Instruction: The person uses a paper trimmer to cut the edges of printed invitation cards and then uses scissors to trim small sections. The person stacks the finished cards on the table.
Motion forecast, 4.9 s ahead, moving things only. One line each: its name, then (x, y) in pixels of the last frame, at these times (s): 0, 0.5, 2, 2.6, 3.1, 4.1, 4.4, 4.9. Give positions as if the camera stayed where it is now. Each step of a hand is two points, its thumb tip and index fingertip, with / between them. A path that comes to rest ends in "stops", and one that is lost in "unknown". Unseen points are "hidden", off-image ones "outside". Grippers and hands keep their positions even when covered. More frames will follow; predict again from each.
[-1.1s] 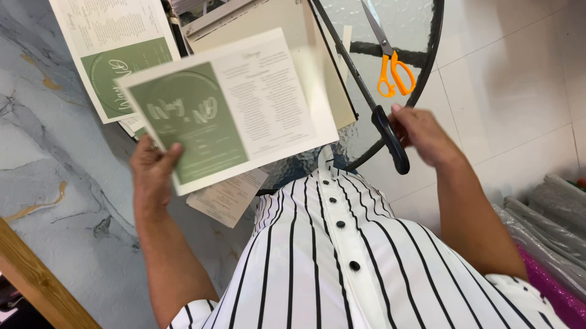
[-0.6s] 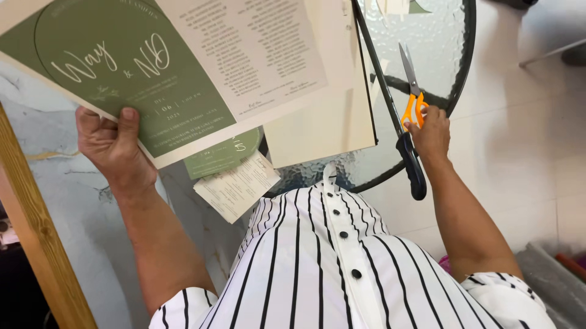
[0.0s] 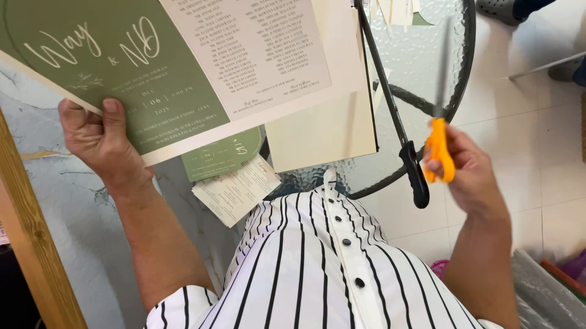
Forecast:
green and white invitation sheet: (183, 41) (167, 44) (195, 53) (196, 56) (198, 58) (222, 69) (232, 72) (199, 61)
orange-handled scissors: (439, 117) (372, 163) (349, 147) (348, 146) (348, 146) (356, 142) (358, 141) (454, 103)
left hand: (111, 97)/(96, 95) (84, 100)/(58, 89) (114, 102)/(100, 100) (119, 106)/(101, 97) (123, 107)/(112, 109) (148, 110)/(137, 109) (158, 109)/(148, 103) (135, 108)/(119, 98)
right hand: (427, 163)/(429, 125) (377, 219)/(360, 170) (347, 192)/(342, 159) (342, 190)/(343, 159) (341, 189)/(343, 161) (347, 183)/(347, 153) (347, 180)/(348, 152) (420, 143)/(435, 109)

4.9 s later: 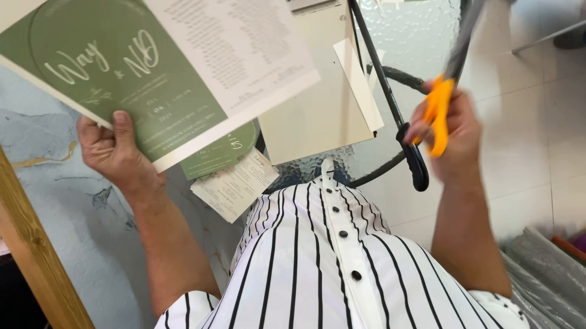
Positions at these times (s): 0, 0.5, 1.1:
green and white invitation sheet: (181, 57) (220, 81) (239, 84)
orange-handled scissors: (447, 80) (428, 89) (421, 90)
left hand: (120, 109)/(103, 101) (177, 123)/(170, 119) (193, 132)/(187, 129)
right hand: (415, 125)/(429, 88) (413, 118)/(438, 96) (407, 118)/(423, 101)

